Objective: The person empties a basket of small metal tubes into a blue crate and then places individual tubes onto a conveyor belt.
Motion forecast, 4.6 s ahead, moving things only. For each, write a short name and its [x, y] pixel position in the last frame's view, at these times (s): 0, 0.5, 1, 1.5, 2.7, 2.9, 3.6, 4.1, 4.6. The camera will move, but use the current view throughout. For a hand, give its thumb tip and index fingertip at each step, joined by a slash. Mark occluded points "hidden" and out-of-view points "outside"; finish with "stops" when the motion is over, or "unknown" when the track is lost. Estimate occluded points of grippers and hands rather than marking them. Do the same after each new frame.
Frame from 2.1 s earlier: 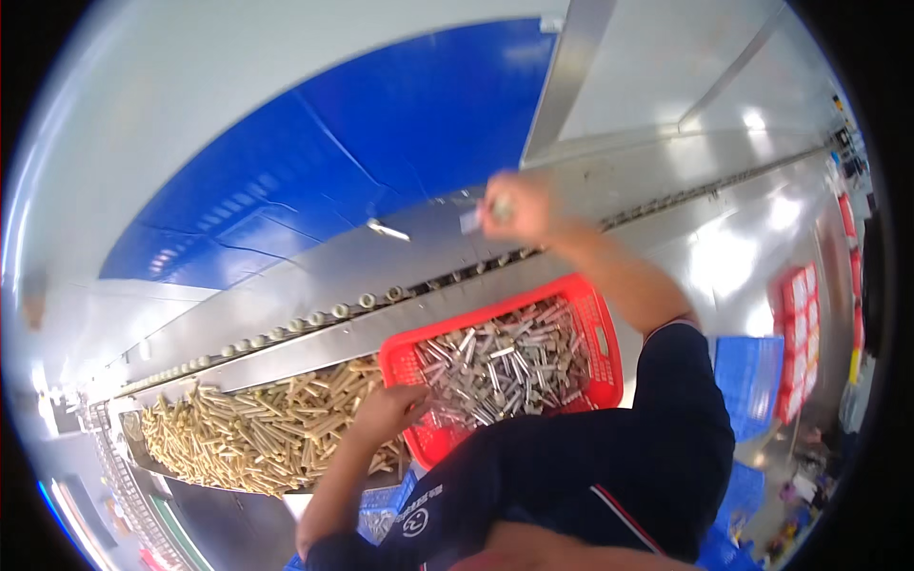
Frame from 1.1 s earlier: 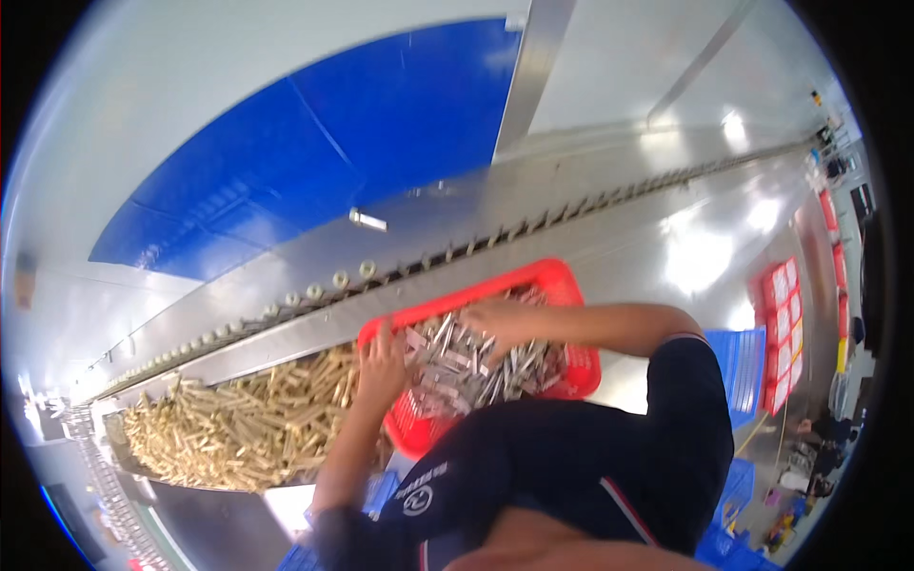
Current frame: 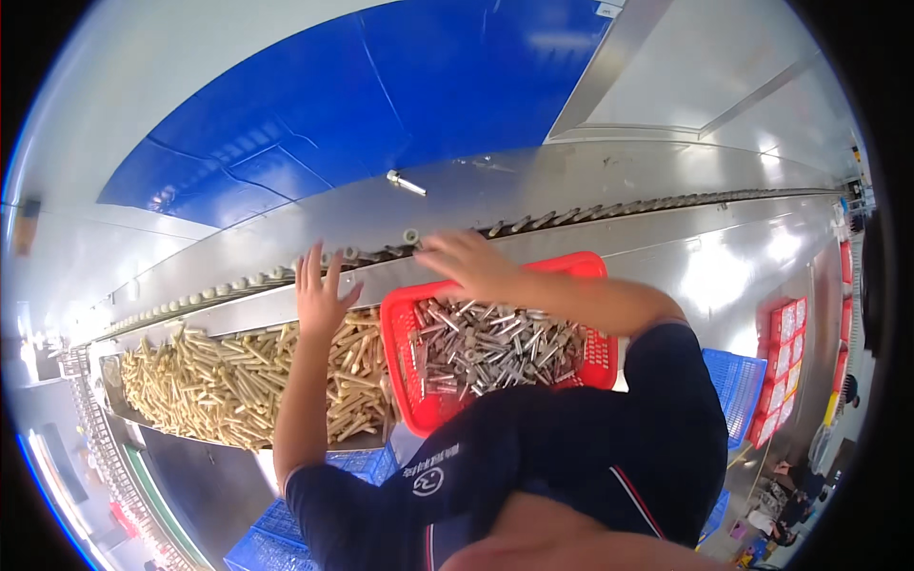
silver metal tube: hidden [393, 231] [379, 244] [379, 244] hidden hidden hidden hidden hidden
silver metal tube: hidden [480, 231] [414, 239] [352, 255] hidden hidden hidden hidden hidden
left hand: [363, 288]/[346, 256] [402, 244]/[388, 230] [381, 279]/[369, 246] [422, 337]/[422, 308] [344, 277]/[330, 250] [334, 242]/[327, 239] [312, 254]/[300, 241] [338, 227]/[331, 223] [386, 312]/[388, 288]
right hand: [444, 296]/[421, 255] [448, 208]/[453, 214] [426, 270]/[418, 241] [495, 321]/[474, 300] [384, 285]/[370, 247] [350, 253]/[354, 235] [336, 279]/[315, 255] [351, 253]/[360, 233] [423, 243]/[426, 221]

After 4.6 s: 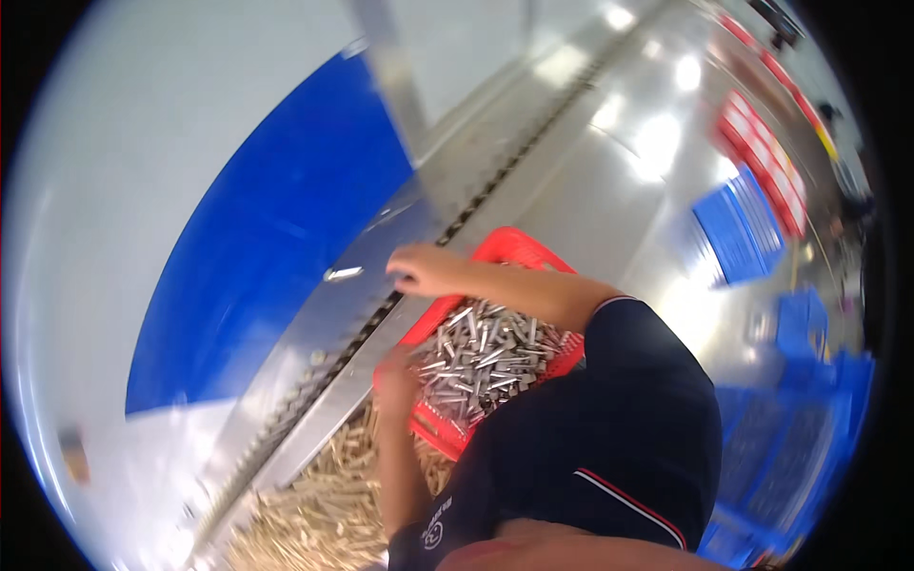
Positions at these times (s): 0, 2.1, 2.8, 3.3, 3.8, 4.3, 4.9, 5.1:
silver metal tube: hidden hidden hidden [308, 379] [295, 396] hidden hidden hidden
silver metal tube: hidden hidden hidden [307, 356] [308, 380] hidden hidden hidden
left hand: [413, 376]/[401, 355] [312, 371]/[289, 363] [363, 415]/[343, 396] [315, 381]/[301, 368] [396, 427]/[376, 401] [305, 383]/[294, 383] [316, 418]/[293, 407] [301, 398]/[288, 392]
right hand: [398, 293]/[387, 275] [341, 361]/[318, 339] [405, 384]/[389, 369] [301, 363]/[302, 351] [424, 371]/[386, 362] [324, 374]/[324, 357] [363, 386]/[335, 369] [316, 393]/[306, 376]

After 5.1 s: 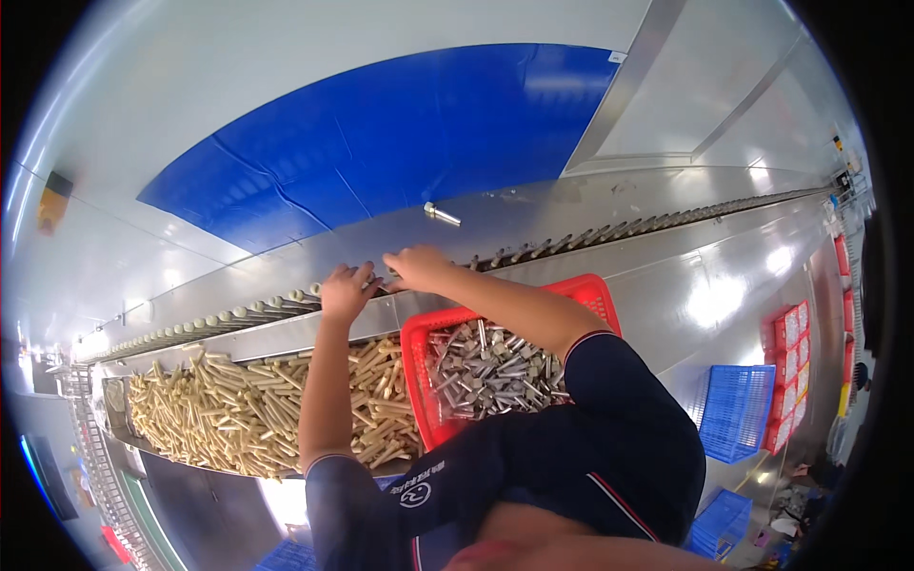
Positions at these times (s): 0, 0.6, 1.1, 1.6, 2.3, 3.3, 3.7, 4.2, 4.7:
silver metal tube: [391, 268] [381, 283] hidden hidden hidden hidden hidden hidden hidden
silver metal tube: hidden hidden [368, 274] [345, 270] hidden hidden hidden hidden hidden
silver metal tube: hidden hidden [402, 267] [368, 265] hidden hidden hidden hidden hidden
silver metal tube: hidden hidden hidden hidden hidden hidden [484, 172] [412, 264] [412, 264]
silver metal tube: hidden hidden hidden hidden hidden hidden [372, 304] [384, 271] [384, 271]
left hand: [372, 279]/[365, 264] [425, 374]/[421, 348] [383, 272]/[368, 268] [424, 301]/[415, 296] [385, 276]/[372, 271] [383, 271]/[378, 260] [382, 280]/[378, 279] [379, 307]/[372, 295] [431, 316]/[427, 300]
right hand: [393, 286]/[395, 263] [487, 347]/[461, 335] [394, 280]/[402, 267] [498, 363]/[487, 352] [403, 278]/[406, 265] [417, 285]/[410, 257] [462, 189]/[481, 187] [439, 314]/[431, 291] [470, 296]/[471, 282]

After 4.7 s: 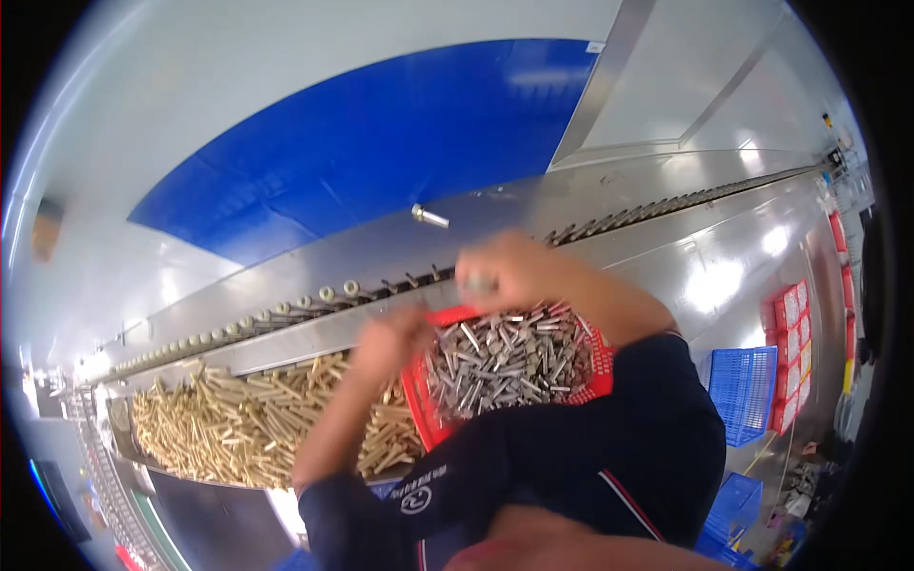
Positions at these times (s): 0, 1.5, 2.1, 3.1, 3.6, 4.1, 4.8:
silver metal tube: hidden hidden hidden hidden [411, 270] [374, 273] hidden
silver metal tube: hidden hidden hidden hidden [475, 291] [395, 265] hidden
left hand: [427, 322]/[423, 306] [381, 280]/[380, 261] [426, 367]/[429, 343] [435, 341]/[436, 310] [409, 261]/[399, 260] [459, 357]/[442, 333] [480, 368]/[467, 334]
right hand: [465, 300]/[465, 286] [378, 282]/[377, 264] [389, 272]/[378, 249] [427, 283]/[421, 259] [466, 306]/[456, 299] [400, 270]/[400, 252] [431, 283]/[438, 250]

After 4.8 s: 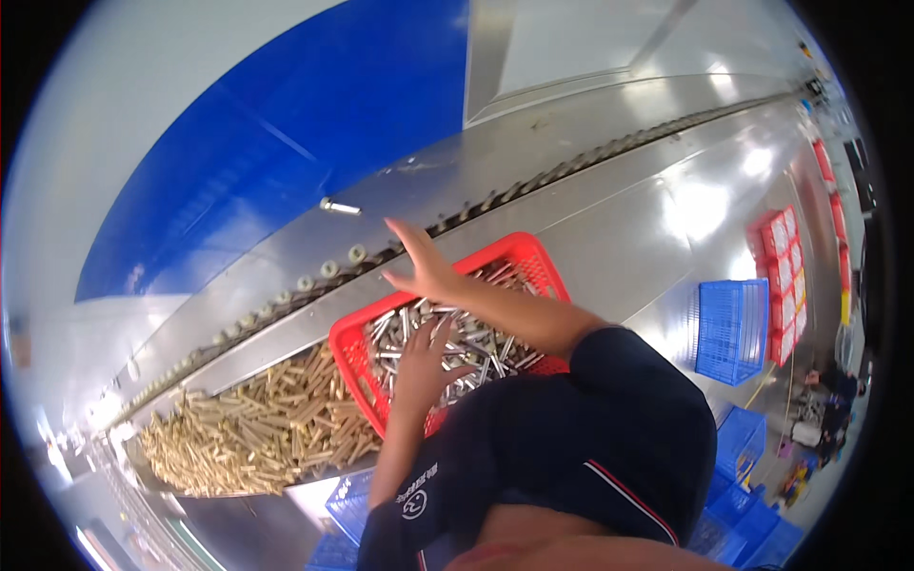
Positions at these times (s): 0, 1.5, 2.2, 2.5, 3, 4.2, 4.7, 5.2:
left hand: [463, 363]/[441, 325] [447, 215]/[437, 215] [424, 220]/[413, 214] [465, 268]/[459, 219] [491, 259]/[483, 231] [423, 323]/[409, 277] [400, 302]/[391, 285] [340, 259]/[335, 256]
right hand: [388, 271]/[390, 229] [468, 291]/[461, 268] [490, 199]/[490, 190] [512, 256]/[507, 216] [531, 207]/[531, 187] [479, 316]/[459, 289] [456, 306]/[445, 279] [376, 266]/[377, 249]

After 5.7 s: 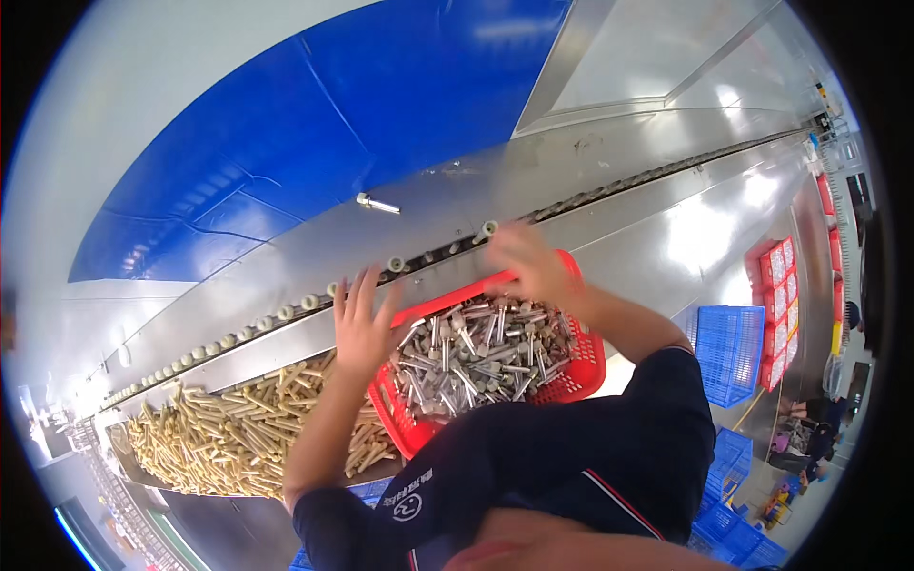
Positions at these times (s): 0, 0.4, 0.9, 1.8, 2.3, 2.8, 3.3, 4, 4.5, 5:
silver metal tube: hidden hidden [370, 278] [276, 318] hidden hidden hidden hidden hidden hidden
silver metal tube: hidden hidden [405, 258] [300, 305] hidden hidden hidden hidden hidden hidden
silver metal tube: hidden hidden hidden [432, 290] [335, 284] hidden hidden hidden hidden hidden
silver metal tube: hidden hidden hidden hidden hidden [367, 237] [385, 265] hidden hidden hidden
silver metal tube: hidden hidden hidden hidden hidden hidden hidden [296, 310] [253, 327] [253, 327]
left hand: [415, 314]/[403, 283] [422, 332]/[423, 305] [372, 281]/[363, 259] [375, 340]/[371, 311] [342, 307]/[332, 277] [332, 292]/[318, 283] [346, 291]/[333, 277] [292, 313]/[284, 293] [271, 342]/[249, 313] [364, 377]/[363, 358]
right hand: [486, 296]/[480, 265] [510, 320]/[506, 304] [401, 272]/[409, 248] [419, 307]/[420, 274] [346, 310]/[329, 271] [365, 269]/[382, 252] [387, 263]/[400, 246] [313, 302]/[324, 280] [296, 339]/[271, 302] [445, 362]/[438, 330]

